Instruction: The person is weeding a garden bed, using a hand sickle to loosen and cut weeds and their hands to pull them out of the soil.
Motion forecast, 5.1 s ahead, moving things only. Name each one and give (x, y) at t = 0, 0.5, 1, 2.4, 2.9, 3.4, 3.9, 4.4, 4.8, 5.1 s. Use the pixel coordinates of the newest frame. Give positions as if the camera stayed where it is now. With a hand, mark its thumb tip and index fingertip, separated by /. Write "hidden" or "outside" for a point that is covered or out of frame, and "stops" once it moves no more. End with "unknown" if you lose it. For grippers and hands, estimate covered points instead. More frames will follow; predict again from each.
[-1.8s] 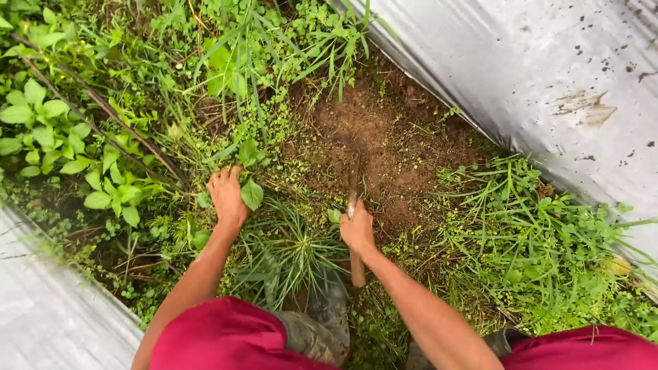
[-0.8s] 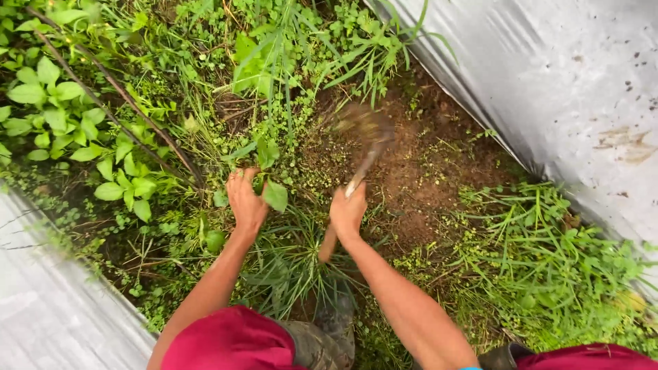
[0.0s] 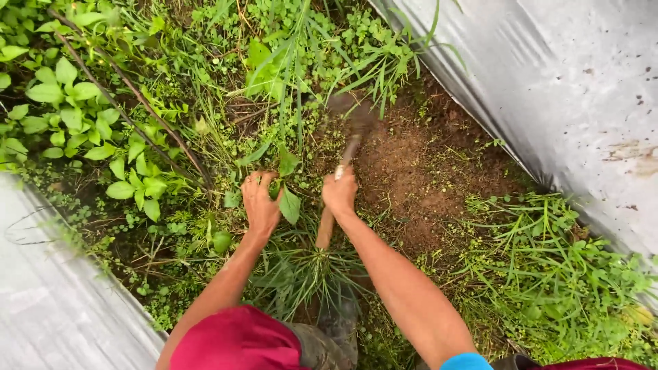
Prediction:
hand sickle with wooden handle: (345, 162) (378, 204) (393, 201) (379, 243) (367, 249) (476, 234) (640, 316) (588, 299) (592, 305) (583, 296)
broad-leaved weed clump: (285, 183) (311, 201) (314, 207) (329, 220) (295, 209) (293, 161) stops
handful of thin grassy weeds: hidden hidden hidden hidden hidden hidden (532, 216) (511, 215) (518, 216) (505, 215)
left hand: (282, 189)/(278, 178) (309, 219)/(308, 204) (310, 222)/(306, 210) (336, 251)/(328, 214) (285, 219)/(299, 213) (286, 176)/(279, 149) (548, 203)/(511, 206) (511, 219)/(503, 223) (533, 210)/(503, 204) (508, 212)/(513, 231)
right hand: (330, 181)/(338, 170) (361, 227)/(369, 218) (373, 218)/(382, 209) (372, 267)/(375, 258) (357, 281)/(369, 259) (475, 270)/(475, 256) (597, 336)/(605, 334) (567, 321)/(573, 313) (573, 325)/(579, 315) (566, 315)/(571, 308)

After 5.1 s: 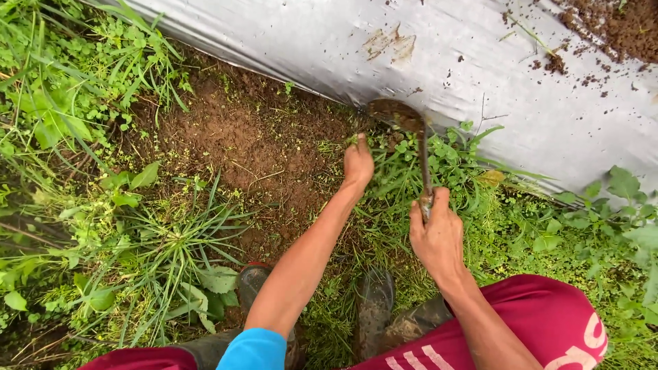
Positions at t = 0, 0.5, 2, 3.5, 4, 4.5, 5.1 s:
hand sickle with wooden handle: (426, 183) (400, 182) (327, 205) (317, 193) (298, 184) (304, 227) (328, 212)
handful of thin grassy weeds: (360, 142) (358, 163) (190, 197) (193, 190) (165, 186) (185, 186) (210, 191)
left hand: (359, 139)/(374, 153) (359, 166)/(367, 167) (182, 214)/(185, 196) (189, 204)/(192, 190) (165, 202)/(160, 186) (182, 196)/(176, 184) (205, 202)/(202, 187)
right hand: (420, 206)/(422, 198) (402, 206)/(401, 201) (297, 216)/(300, 218) (286, 203)/(285, 202) (271, 198)/(270, 195) (285, 249)/(282, 250) (298, 218)/(299, 216)

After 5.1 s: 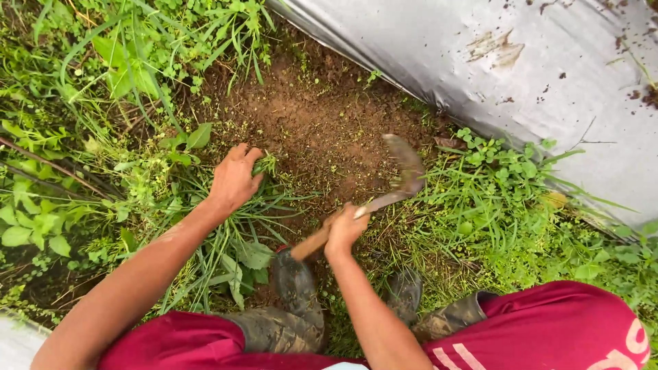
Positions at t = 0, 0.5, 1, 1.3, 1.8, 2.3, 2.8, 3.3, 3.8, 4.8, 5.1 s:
hand sickle with wooden handle: (374, 206) (321, 201) (328, 189) stops
small green weed sprigs: (374, 77) (374, 77) (374, 77) (370, 71) (349, 91) (306, 65) (314, 79) (310, 80) (304, 76) (304, 77) (306, 90)
left hand: (258, 175)/(258, 160) (260, 173)/(261, 157) (344, 119)/(331, 115) (373, 79)/(369, 85) (352, 102)/(350, 117) (314, 70)/(309, 63) (328, 83)/(316, 74) (316, 88)/(306, 73) (316, 89)/(310, 79) (314, 88)/(308, 82) (312, 103)/(307, 94)
right hand: (348, 207)/(349, 205) (311, 222)/(313, 215) (344, 172)/(351, 164) (377, 127)/(379, 122) (371, 137)/(372, 136) stops

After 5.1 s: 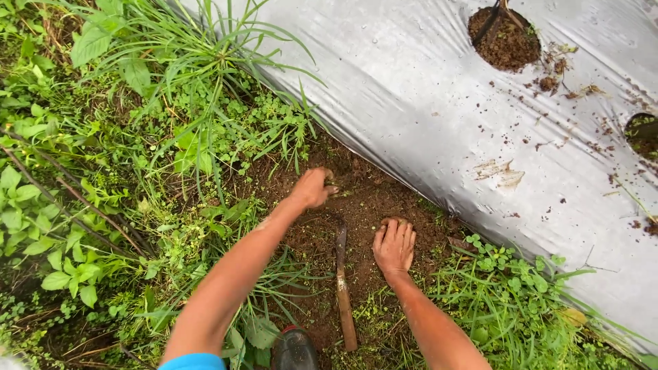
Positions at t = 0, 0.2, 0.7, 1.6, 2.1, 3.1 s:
tuft of long-bladed grass: (245, 288) (245, 288) (245, 288) (218, 243) (188, 235) (161, 250)
small green weed sprigs: (331, 183) (292, 185) (209, 212) hidden hidden hidden
left hand: (335, 193)/(331, 185) (293, 196)/(293, 185) (213, 220)/(208, 214) (228, 285)/(239, 278) (200, 249)/(213, 243) (247, 244)/(252, 219)
right hand: (384, 227)/(385, 227) (383, 229)/(384, 227) (374, 285)/(380, 252) (444, 316)/(440, 286) (430, 319)/(425, 288) (450, 303)/(451, 260)

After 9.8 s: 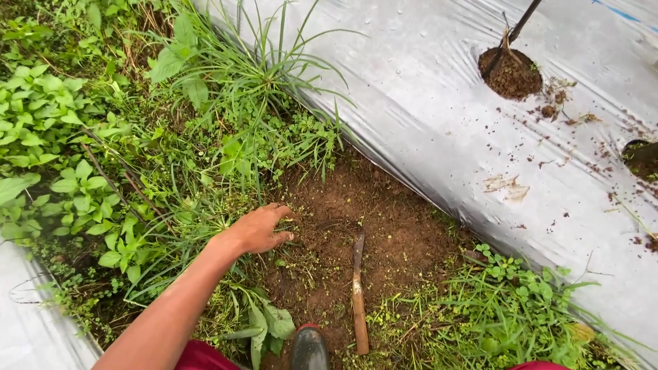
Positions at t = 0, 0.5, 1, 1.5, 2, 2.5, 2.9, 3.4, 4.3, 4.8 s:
hand sickle with wooden handle: (357, 275) (357, 275) (357, 275) (357, 275) (357, 275) (357, 275) (357, 275) (357, 275) (281, 224) (300, 194)
tuft of long-bladed grass: (209, 226) (209, 226) (191, 234) (200, 232) (195, 236) stops
purple plastic stool: hidden hidden hidden outside (358, 343) (351, 339) (351, 339) hidden hidden hidden
left hand: (292, 236)/(292, 219) (289, 243)/(290, 225) (226, 244)/(226, 238) (239, 228)/(240, 223) (263, 231)/(246, 215) (280, 259)/(290, 244) (216, 221)/(227, 205) (218, 239)/(238, 219) (260, 268)/(254, 234) (305, 225)/(292, 214)

